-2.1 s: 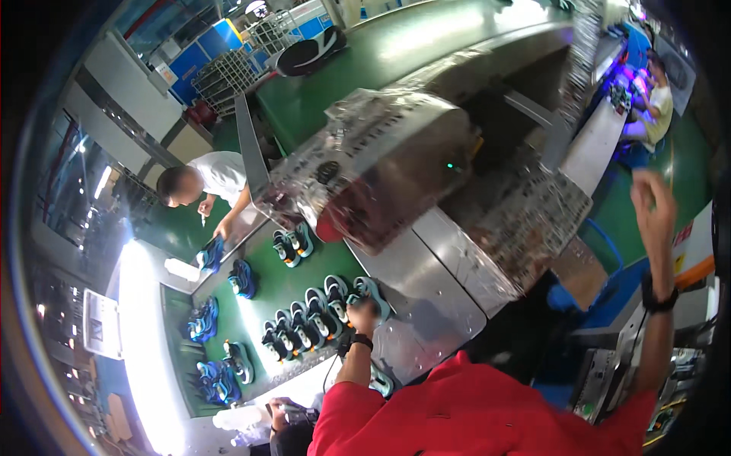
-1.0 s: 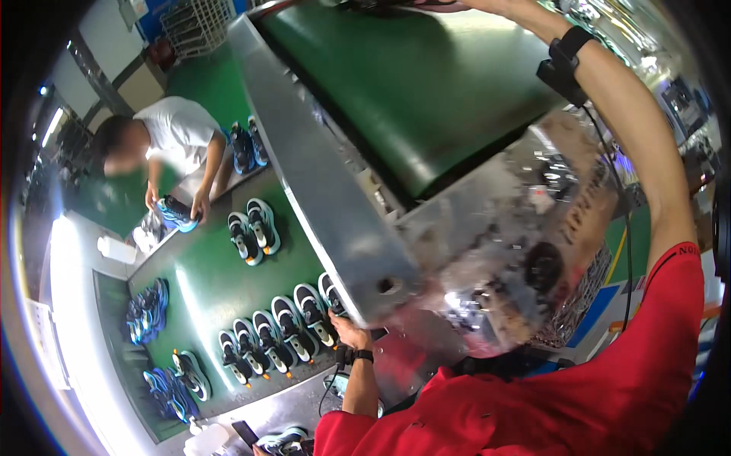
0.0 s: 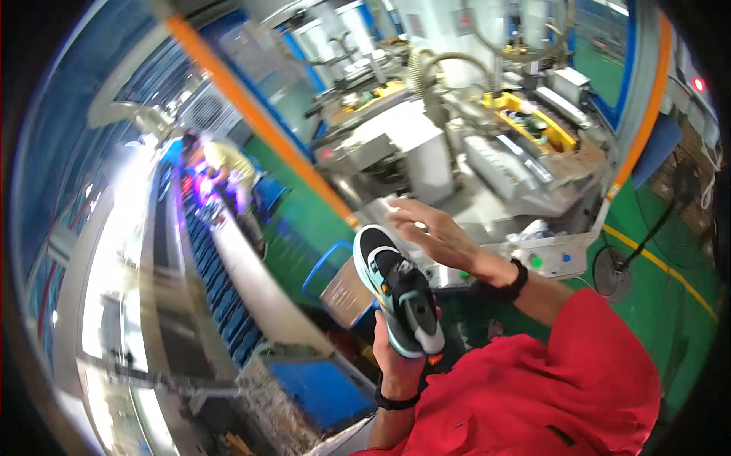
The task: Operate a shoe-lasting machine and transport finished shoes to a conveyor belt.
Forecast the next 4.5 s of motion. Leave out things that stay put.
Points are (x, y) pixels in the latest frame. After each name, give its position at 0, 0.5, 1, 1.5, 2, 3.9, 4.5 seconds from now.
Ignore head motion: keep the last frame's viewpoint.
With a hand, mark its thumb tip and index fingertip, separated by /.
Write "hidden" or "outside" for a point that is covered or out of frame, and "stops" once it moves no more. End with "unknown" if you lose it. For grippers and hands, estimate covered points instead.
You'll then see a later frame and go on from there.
black and mint sneaker: (396, 292) (553, 172) (566, 128) (491, 149) (484, 140) hidden hidden
black and mint sneaker: hidden (506, 133) (494, 140) (438, 208) (442, 309) outside outside
left hand: (374, 311)/(402, 285) (504, 165)/(491, 166) (492, 146)/(487, 147) (437, 249)/(424, 244) (455, 333)/(444, 331) outside outside
right hand: (402, 229)/(392, 203) (566, 182)/(565, 165) (576, 129)/(580, 116) (486, 138)/(493, 128) (470, 258)/(465, 255) (140, 439)/(142, 449) (155, 445)/(141, 452)

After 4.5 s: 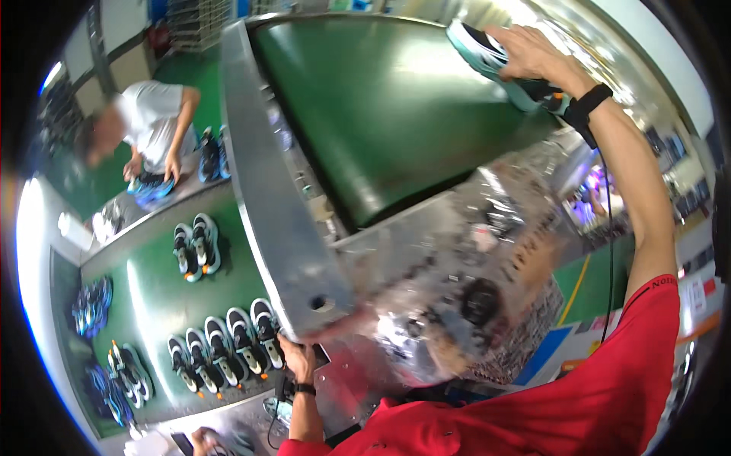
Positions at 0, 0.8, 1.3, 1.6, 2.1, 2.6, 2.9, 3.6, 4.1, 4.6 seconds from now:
black and mint sneaker: (503, 66) (589, 427) outside outside outside outside outside hidden hidden hidden
black and mint sneaker: hidden outside outside outside outside (544, 414) (512, 437) (354, 368) (245, 243) hidden
black and mint sneaker: hidden hidden hidden hidden hidden hidden hidden (447, 80) (432, 77) (496, 92)
left hand: (308, 339)/(281, 332) (558, 431)/(560, 420) outside outside/(564, 446) (566, 453)/(563, 449) (525, 421)/(521, 411) (498, 440)/(493, 433) (340, 378)/(336, 374) (248, 253)/(234, 250) (312, 320)/(304, 309)
right hand: (509, 76)/(492, 33) (590, 444)/(607, 426) outside outside outside (565, 449)/(574, 448) (510, 439)/(511, 437) (607, 314)/(610, 304) (437, 41)/(439, 43) (475, 30)/outside

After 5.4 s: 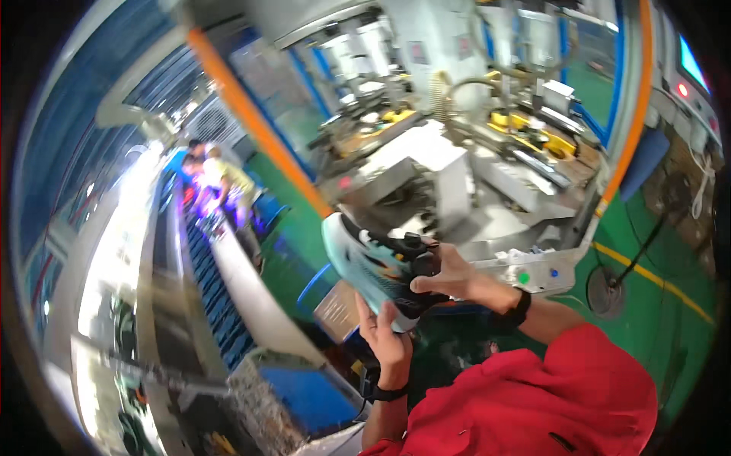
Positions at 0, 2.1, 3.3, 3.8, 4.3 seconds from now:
black and mint sneaker: (380, 269) (476, 163) hidden hidden hidden
black and mint sneaker: hidden (421, 339) outside outside hidden
black and mint sneaker: hidden hidden (133, 365) (133, 369) (115, 421)
left hand: (386, 305)/(368, 282) (428, 351)/(424, 351) outside outside outside
right hand: (411, 283)/(406, 248) (457, 278)/(454, 276) (116, 363)/(100, 343) (118, 397)/(102, 379) unknown

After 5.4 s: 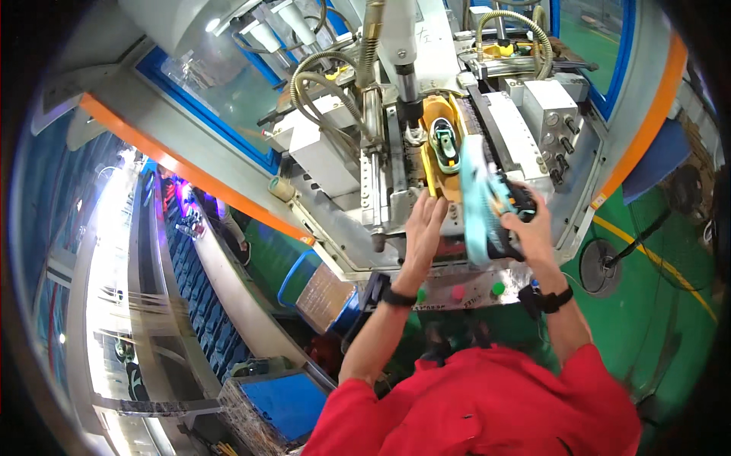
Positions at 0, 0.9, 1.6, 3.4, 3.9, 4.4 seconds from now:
black and mint sneaker: (495, 205) (441, 145) (429, 147) hidden hidden hidden
black and mint sneaker: (444, 145) (384, 216) (334, 323) outside outside outside
left hand: (438, 201)/(429, 198) (383, 250)/(385, 243) (326, 352)/(331, 348) outside outside outside
right hand: (501, 220)/(511, 188) (441, 127)/(452, 119) (402, 283)/(399, 275) unknown

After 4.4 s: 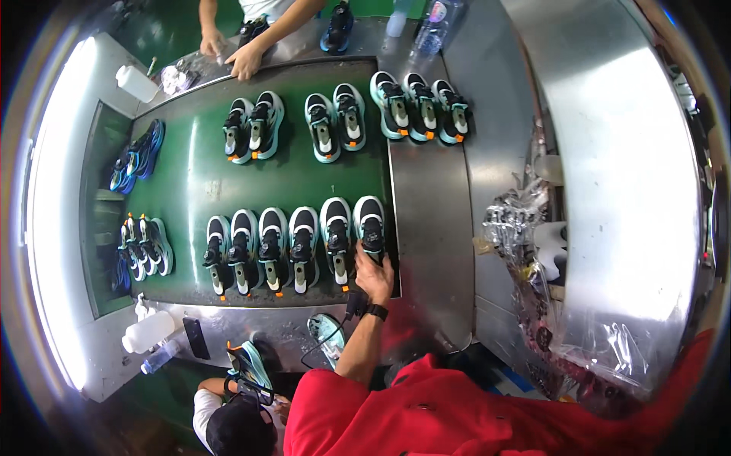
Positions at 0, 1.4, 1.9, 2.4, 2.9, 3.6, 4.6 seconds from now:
black and mint sneaker: hidden outside outside outside (557, 442) (536, 452) (533, 449)
left hand: (380, 259)/(354, 244) outside outside outside (553, 420)/(551, 413) (537, 427)/(535, 421) (531, 422)/(527, 418)

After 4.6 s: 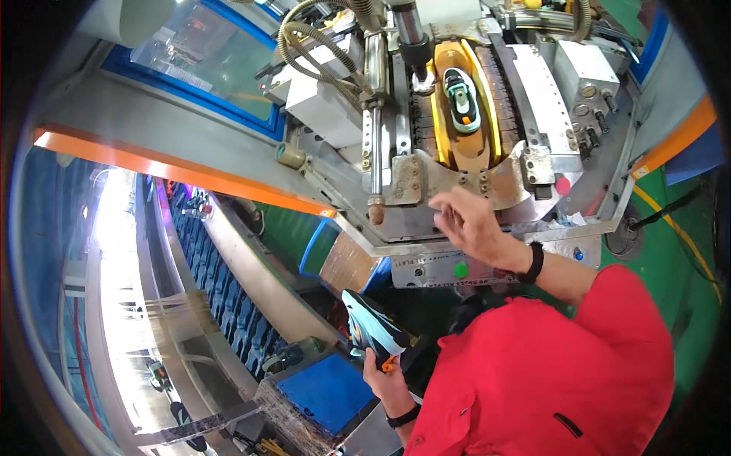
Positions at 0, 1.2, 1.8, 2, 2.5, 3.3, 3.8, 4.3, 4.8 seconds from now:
black and mint sneaker: (375, 331) (379, 365) (394, 450) outside outside hidden hidden hidden hidden
black and mint sneaker: hidden hidden hidden hidden (177, 401) outside (300, 422) (528, 199) (605, 147)
left hand: (366, 350)/(371, 344) (401, 372)/(397, 368) (406, 437)/(408, 435) (393, 452)/(395, 451) outside outside/(326, 438) (294, 445)/(303, 421) (490, 204)/(473, 179) (467, 100)/(439, 90)
right hand: (442, 222)/(438, 209) (442, 268)/(436, 260) (235, 397)/(225, 402) (197, 416)/(189, 422) (184, 397)/(173, 391) outside/(174, 451) (250, 396)/(241, 375) (548, 214)/(554, 178) (619, 163)/(633, 141)

